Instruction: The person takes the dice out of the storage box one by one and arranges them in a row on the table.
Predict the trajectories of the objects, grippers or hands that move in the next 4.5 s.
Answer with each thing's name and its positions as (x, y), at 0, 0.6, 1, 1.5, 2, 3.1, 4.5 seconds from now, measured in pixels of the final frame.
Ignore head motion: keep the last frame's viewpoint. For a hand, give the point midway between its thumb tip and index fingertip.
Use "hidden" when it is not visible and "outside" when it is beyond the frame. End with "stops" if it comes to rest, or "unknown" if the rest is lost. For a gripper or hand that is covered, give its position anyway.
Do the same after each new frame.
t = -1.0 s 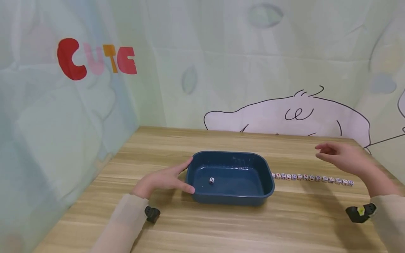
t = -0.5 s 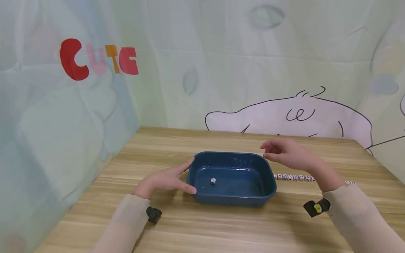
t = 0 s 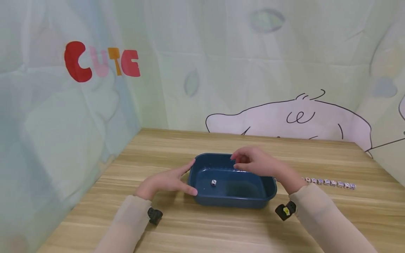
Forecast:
small white die: (214, 183) (214, 183) (214, 183) (214, 183) (213, 182) (219, 178) (262, 167)
right hand: (225, 163) (209, 171) (206, 177) (206, 180) (206, 183) (211, 179) (252, 168)

